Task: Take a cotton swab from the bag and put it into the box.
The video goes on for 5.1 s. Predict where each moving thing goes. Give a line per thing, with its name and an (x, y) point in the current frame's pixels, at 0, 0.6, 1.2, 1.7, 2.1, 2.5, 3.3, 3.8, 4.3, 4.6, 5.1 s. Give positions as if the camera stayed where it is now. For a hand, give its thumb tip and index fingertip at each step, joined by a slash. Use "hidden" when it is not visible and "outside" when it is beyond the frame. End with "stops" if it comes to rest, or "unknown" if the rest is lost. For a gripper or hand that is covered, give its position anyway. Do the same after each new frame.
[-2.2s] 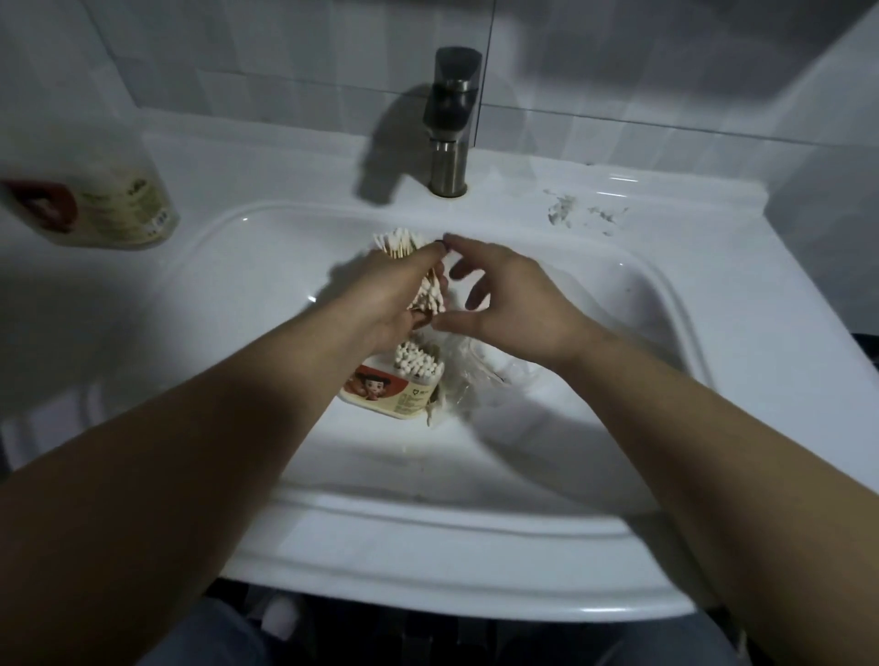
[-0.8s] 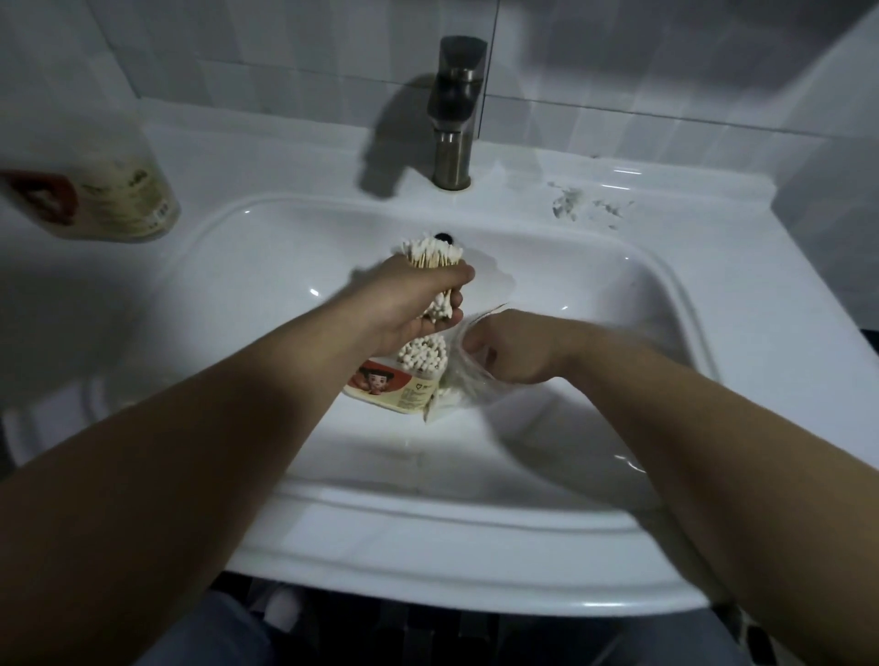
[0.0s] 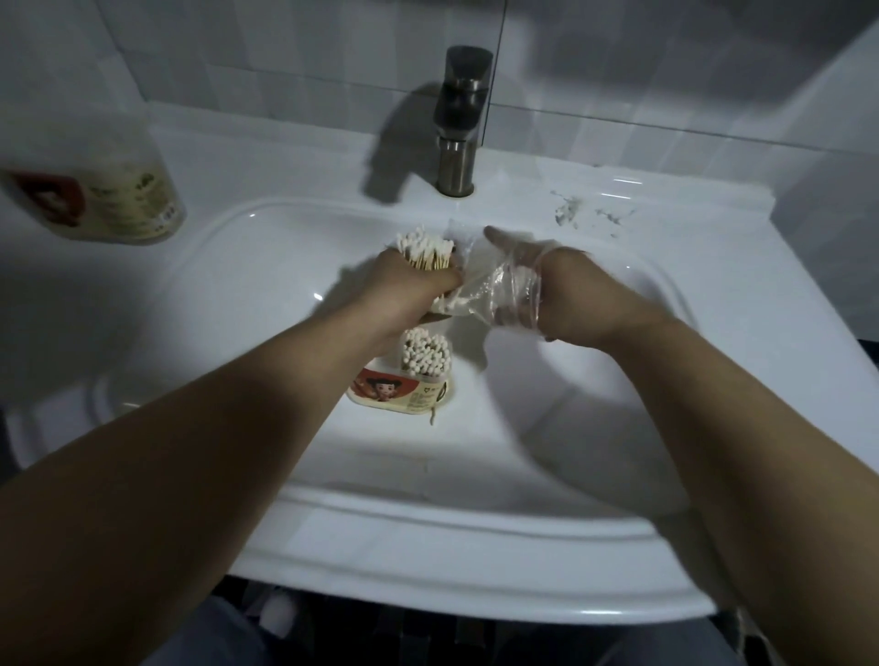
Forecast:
bunch of cotton swabs: (427, 258) (417, 254) (371, 238) (410, 224) (434, 244) (425, 243) (445, 269) (423, 260) (429, 272) (423, 278) (385, 281)
cotton swab box with red and yellow label: (401, 376) (401, 376) (401, 376) (401, 376) (401, 376) (401, 376) (401, 376) (401, 376) (401, 376) (393, 381) (371, 383)
clear plastic bag: (494, 286) (486, 283) (462, 289) (468, 305) (475, 330) (472, 336) (509, 380) stops
few loose cotton swabs: hidden hidden (523, 251) (486, 234) (471, 256) (457, 247) hidden hidden hidden hidden hidden
stray cotton swabs: (434, 411) (434, 411) (434, 411) (434, 411) (434, 411) (434, 411) (434, 411) (434, 411) (434, 411) (434, 411) (452, 419)
left hand: (474, 273)/(458, 269) (463, 271)/(459, 261) (411, 252)/(405, 254) (455, 224)/(450, 234) (477, 244)/(465, 251) (455, 241)/(466, 246) (481, 276)/(488, 270) (458, 258)/(455, 262) (456, 283)/(456, 287) (443, 300)/(437, 307) (404, 306)/(402, 314)
right hand: (494, 315)/(485, 243) (480, 311)/(490, 316) (542, 259)/(537, 287) (502, 249)/(469, 238) (482, 258)/(481, 186) (459, 276)/(460, 213) (440, 327)/(453, 232) (469, 351)/(460, 268) (478, 365)/(488, 375) (460, 382)/(423, 355) (454, 401)/(465, 405)

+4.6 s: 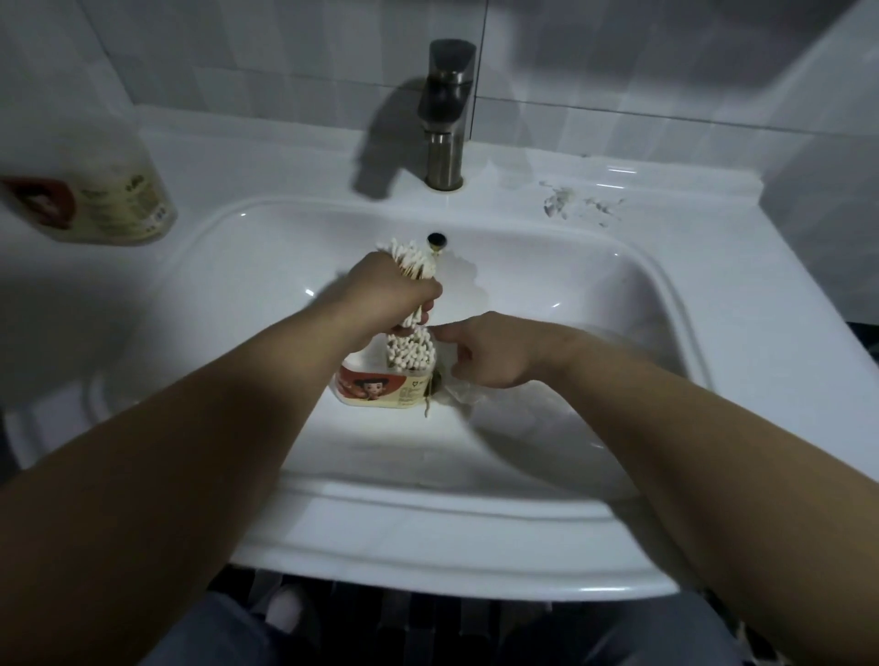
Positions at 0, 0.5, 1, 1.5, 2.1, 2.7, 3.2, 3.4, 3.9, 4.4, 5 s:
bunch of cotton swabs: (413, 272) (376, 276) (358, 269) (355, 264) (359, 267) (382, 271) (395, 248) (401, 248) (400, 253) (400, 253) (424, 245)
cotton swab box with red and yellow label: (386, 373) (364, 376) (345, 372) (338, 367) (338, 367) (365, 368) (396, 368) stops
stray cotton swabs: (427, 405) (446, 410) hidden hidden hidden (453, 264) (428, 270) (431, 273) (426, 278) hidden hidden
left hand: (434, 293)/(428, 300) (395, 300)/(394, 308) (376, 297)/(372, 305) (371, 293)/(364, 302) (376, 294)/(369, 305) (407, 288)/(403, 296) (433, 243)/(429, 249) (435, 239)/(433, 242) (438, 253)/(429, 256) (433, 260)/(425, 268) (464, 276)/(432, 244)
right hand: (452, 373)/(416, 348) (449, 393)/(459, 396) (431, 379)/(434, 372) (411, 352)/(416, 343) (427, 358)/(430, 352) (463, 287)/(456, 301) (435, 288)/(429, 293) (435, 305)/(429, 297) (438, 277)/(441, 285) (464, 289)/(455, 287) (403, 247)/(418, 228)

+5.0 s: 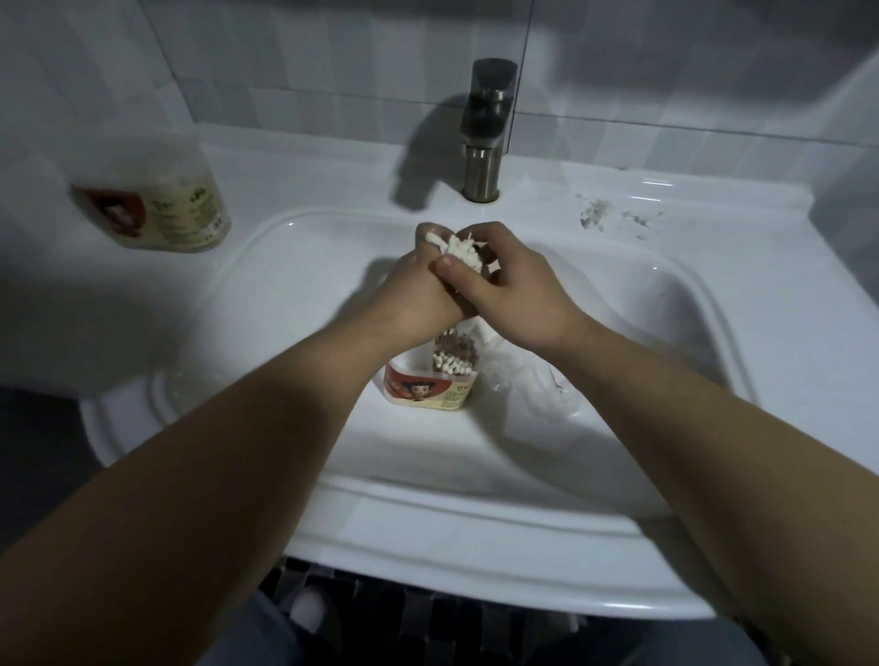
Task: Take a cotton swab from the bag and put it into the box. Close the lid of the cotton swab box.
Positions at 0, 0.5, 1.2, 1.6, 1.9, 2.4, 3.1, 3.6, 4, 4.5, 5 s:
bunch of cotton swabs: (461, 255) (464, 268) (462, 276) (452, 281) (438, 305) (406, 321) (400, 325) (403, 340) (388, 349) (407, 357) (407, 357)
left hand: (500, 287)/(468, 254) (489, 335)/(446, 214) (439, 225)/(465, 224) (426, 229)/(475, 239) (419, 246)/(433, 259) (399, 306)/(407, 315) (423, 349)/(417, 318) (370, 313)/(374, 265) (383, 314)/(397, 305) (388, 305)/(396, 303) (372, 312)/(381, 292)
right hand: (442, 258)/(456, 239) (458, 259)/(461, 275) (486, 231)/(479, 255) (469, 235)/(458, 260) (456, 256)/(459, 283) (430, 272)/(439, 291) (430, 271)/(433, 300) (427, 286)/(439, 307) (403, 312)/(413, 325) (467, 286)/(477, 316) (484, 380)/(470, 386)

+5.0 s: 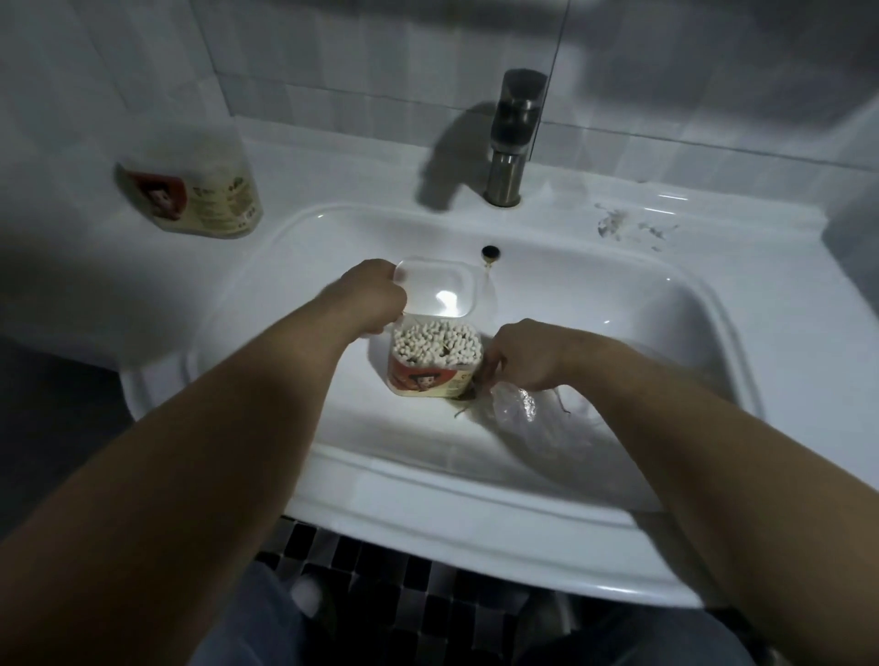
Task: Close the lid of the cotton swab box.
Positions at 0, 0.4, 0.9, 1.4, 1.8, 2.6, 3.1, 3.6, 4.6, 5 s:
cotton swab box with red and yellow label: (434, 361) (433, 362) (451, 366) (445, 366) (446, 368) (449, 366) (449, 366) (449, 366) (454, 363) (456, 358)
clear plastic bag: (533, 416) (533, 416) (534, 410) (503, 390) (507, 404) (520, 400) (524, 414) stops
left hand: (392, 306)/(401, 287) (393, 303)/(398, 282) (406, 309)/(415, 286) (423, 321)/(416, 285) (435, 339)/(436, 285) (439, 326)/(443, 318) (479, 324)/(479, 317) (437, 304)/(423, 270) (442, 307)/(439, 294) (434, 350)/(432, 336)
right hand: (496, 378)/(482, 383) (499, 382)/(481, 399) (509, 350)/(506, 355) (493, 318)/(480, 316) (485, 340)/(464, 331) (522, 326)/(478, 332) (468, 333)/(469, 321) (485, 321)/(472, 324) (498, 305)/(510, 349) (493, 352)/(507, 365)

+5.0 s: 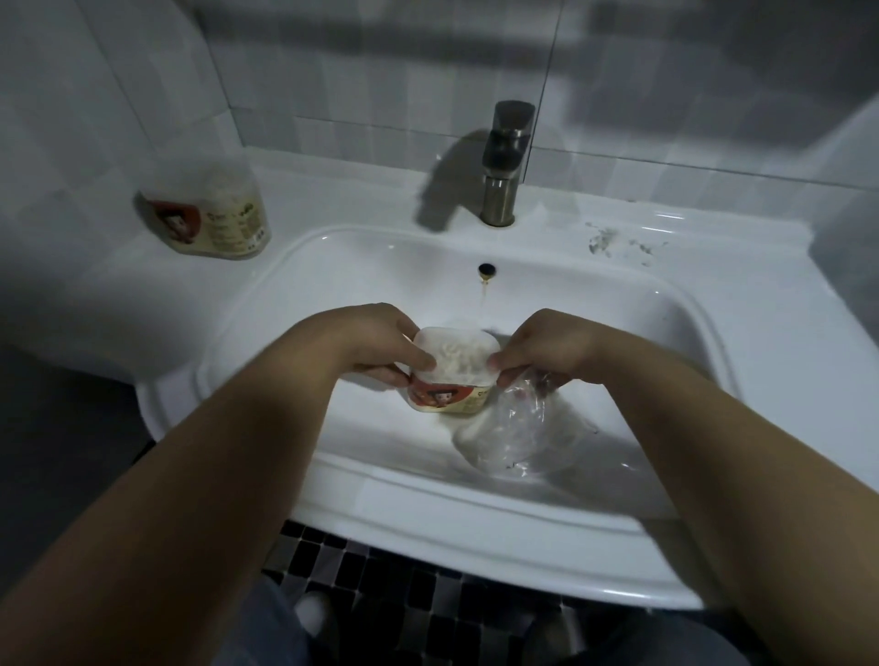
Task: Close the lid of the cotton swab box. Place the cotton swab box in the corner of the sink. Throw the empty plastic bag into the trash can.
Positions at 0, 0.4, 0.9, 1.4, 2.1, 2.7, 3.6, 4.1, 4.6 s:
cotton swab box with red and yellow label: (453, 371) (454, 370) (445, 338) (435, 254) (357, 182) (344, 165) stops
clear plastic bag: (522, 427) (522, 427) (522, 427) (522, 427) (522, 427) (522, 427) (439, 387) (472, 411) (505, 410)
left hand: (432, 363)/(430, 350) (432, 365)/(431, 348) (408, 315)/(417, 314) (384, 246)/(398, 240) (324, 195)/(326, 153) (317, 198)/(316, 138) (433, 360)/(419, 371) (445, 350)/(427, 363) (455, 335)/(443, 362)
right hand: (489, 365)/(503, 377) (480, 377)/(481, 364) (469, 364)/(468, 308) (452, 273)/(463, 217) (363, 186)/(390, 150) (373, 192)/(368, 176) (493, 347)/(463, 334) (530, 348)/(504, 355) (555, 343)/(528, 338)

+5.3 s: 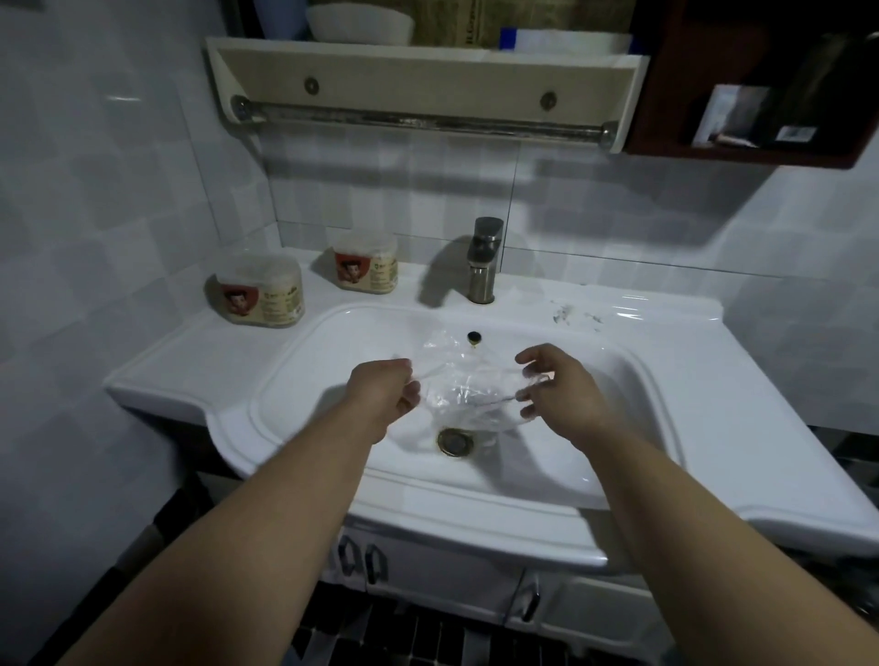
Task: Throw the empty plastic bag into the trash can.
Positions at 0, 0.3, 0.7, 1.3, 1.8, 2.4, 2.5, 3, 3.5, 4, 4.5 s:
clear plastic bag: (470, 384) (470, 381) (462, 373) (470, 411) (492, 393) (460, 392) (456, 388) (479, 388) (471, 405) (468, 389) (466, 376)
left hand: (411, 368)/(413, 367) (401, 359)/(404, 362) (412, 335)/(404, 347) (452, 412)/(455, 386) (450, 400)/(440, 384) (414, 345)/(422, 346) (406, 342)/(415, 344) (438, 367)/(423, 347) (443, 401)/(446, 355) (450, 372)/(445, 370) (429, 363)/(434, 358)
right hand: (538, 389)/(516, 370) (541, 386)/(526, 387) (513, 372)/(497, 386) (487, 372)/(490, 381) (557, 349)/(536, 351) (488, 440)/(483, 412) (487, 442)/(481, 421) (522, 355)/(513, 367) (496, 406)/(498, 359) (498, 391)/(498, 381) (508, 356)/(493, 379)

